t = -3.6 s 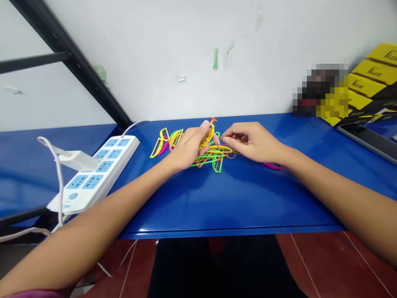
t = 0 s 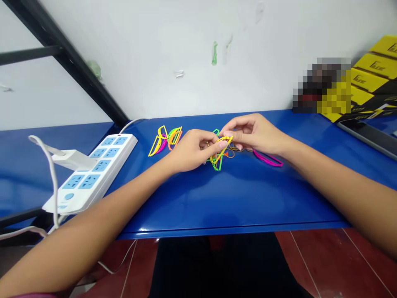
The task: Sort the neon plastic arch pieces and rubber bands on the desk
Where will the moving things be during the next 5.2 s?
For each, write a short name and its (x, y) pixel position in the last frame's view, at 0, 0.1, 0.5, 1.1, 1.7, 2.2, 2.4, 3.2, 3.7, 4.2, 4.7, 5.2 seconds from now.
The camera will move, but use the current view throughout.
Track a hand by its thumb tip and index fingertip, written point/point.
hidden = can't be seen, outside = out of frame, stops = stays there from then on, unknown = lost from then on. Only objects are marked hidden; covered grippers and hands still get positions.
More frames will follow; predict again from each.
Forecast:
yellow plastic arch piece: (220, 150) (221, 150) (217, 141) (217, 144) (217, 150) (198, 119) (197, 118) (190, 130) hidden hidden hidden hidden
tan rubber band: hidden hidden hidden hidden hidden (220, 138) (220, 136) (229, 148) hidden hidden hidden hidden
left hand: (230, 146)/(218, 158) (230, 145)/(219, 157) (230, 134)/(215, 149) (230, 134)/(216, 151) (234, 141)/(213, 155) (203, 104)/(198, 124) (197, 102)/(194, 122) (193, 130)/(198, 130) (194, 135)/(196, 138) (197, 128)/(190, 139) (188, 121)/(185, 127) (195, 128)/(193, 128)
right hand: (221, 138)/(222, 139) (223, 136)/(220, 138) (223, 134)/(218, 134) (222, 136)/(220, 137) (222, 129)/(227, 131) (230, 143)/(237, 144) (235, 143)/(242, 145) (233, 146)/(231, 149) (243, 118)/(244, 125) (242, 123)/(241, 127) (248, 116)/(246, 119) (242, 117)/(241, 119)

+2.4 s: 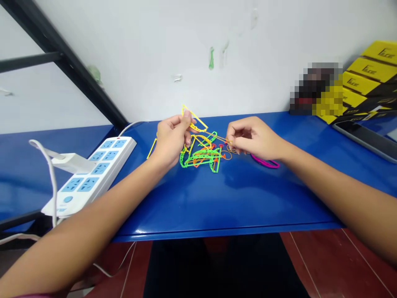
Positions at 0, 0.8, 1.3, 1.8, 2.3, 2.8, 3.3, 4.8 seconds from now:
yellow plastic arch piece: (195, 121) (188, 133) hidden hidden hidden hidden hidden hidden
tan rubber band: (217, 139) (227, 150) hidden hidden hidden hidden hidden hidden
left hand: (195, 106)/(192, 125) (192, 133)/(196, 133) (192, 138)/(194, 140) (195, 131)/(188, 142) (186, 124)/(184, 129) (193, 131)/(192, 130) (193, 129)/(193, 135) (198, 135)/(198, 132)
right hand: (232, 146)/(238, 148) (230, 148)/(228, 151) (240, 120)/(241, 127) (240, 125)/(239, 129) (245, 118)/(244, 122) (240, 119)/(239, 121) (235, 122)/(233, 129) (232, 132)/(226, 129)

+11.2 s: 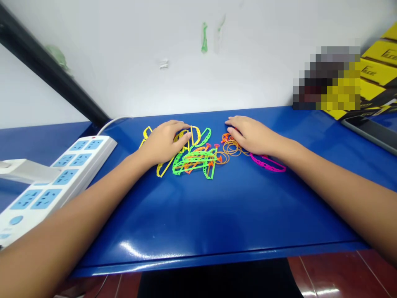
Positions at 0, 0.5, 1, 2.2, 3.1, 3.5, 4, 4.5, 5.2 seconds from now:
left hand: (191, 134)/(191, 129) (193, 135)/(192, 129) (193, 135)/(192, 129) (193, 135)/(192, 129) (209, 155)/(204, 153) (209, 152)/(201, 154) (206, 154)/(200, 154) (207, 150)/(199, 148) (209, 147)/(200, 150)
right hand: (229, 129)/(223, 127) (228, 130)/(223, 127) (228, 130)/(222, 128) (228, 130)/(223, 128) (225, 142)/(227, 146) (225, 147)/(227, 154) (224, 153)/(224, 158) (224, 152)/(225, 153) (222, 152)/(221, 153)

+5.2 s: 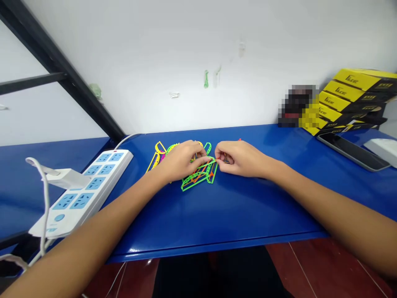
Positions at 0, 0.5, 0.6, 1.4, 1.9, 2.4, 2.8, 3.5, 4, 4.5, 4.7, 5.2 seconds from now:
neon green plastic arch piece: (206, 164) (203, 154) (202, 154) (210, 153) (196, 142) (200, 147) (200, 146) (203, 146) (204, 145) (206, 151) (208, 156) (206, 157)
left hand: (210, 159)/(203, 161) (207, 155)/(201, 154) (207, 154)/(202, 154) (208, 153)/(204, 154) (201, 140)/(192, 146) (202, 143)/(195, 147) (205, 144)/(198, 148) (205, 144)/(201, 141) (204, 146)/(203, 143) (206, 154)/(207, 154) (208, 159)/(210, 161) (211, 161)/(210, 165)
right hand: (221, 163)/(220, 164) (221, 158)/(216, 158) (219, 158)/(215, 157) (213, 159)/(213, 156) (220, 148)/(219, 150) (223, 152)/(226, 154) (221, 153)/(220, 149) (213, 170)/(213, 169) (218, 163)/(219, 160) (223, 161)/(224, 165) (223, 160)/(223, 164) (226, 167)/(230, 165)

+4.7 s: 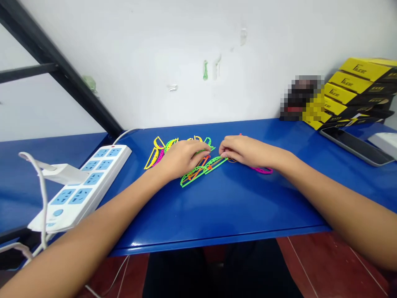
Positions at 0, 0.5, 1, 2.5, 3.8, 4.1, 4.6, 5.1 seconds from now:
green plastic arch piece: (215, 165) (215, 163) (210, 158) (207, 152) (202, 135) (203, 135) (201, 133) (199, 130)
green plastic arch piece with red pin: (193, 176) (193, 177) (183, 179) (172, 182) stops
orange plastic arch piece: (195, 171) (195, 173) hidden (179, 176) (203, 164) (204, 164) (203, 164) (200, 164)
left hand: (208, 153)/(210, 156) (211, 155)/(210, 159) (217, 163)/(209, 159) (213, 149)/(196, 161) (210, 138)/(205, 142) (210, 138)/(204, 143) (208, 135)/(202, 140) (206, 134)/(201, 139)
right hand: (223, 154)/(223, 159) (226, 161)/(230, 160) (219, 155)/(224, 153) (220, 144)/(216, 148) (221, 204)/(219, 190) (218, 205)/(222, 194) (216, 200)/(221, 196) (216, 170)/(219, 165)

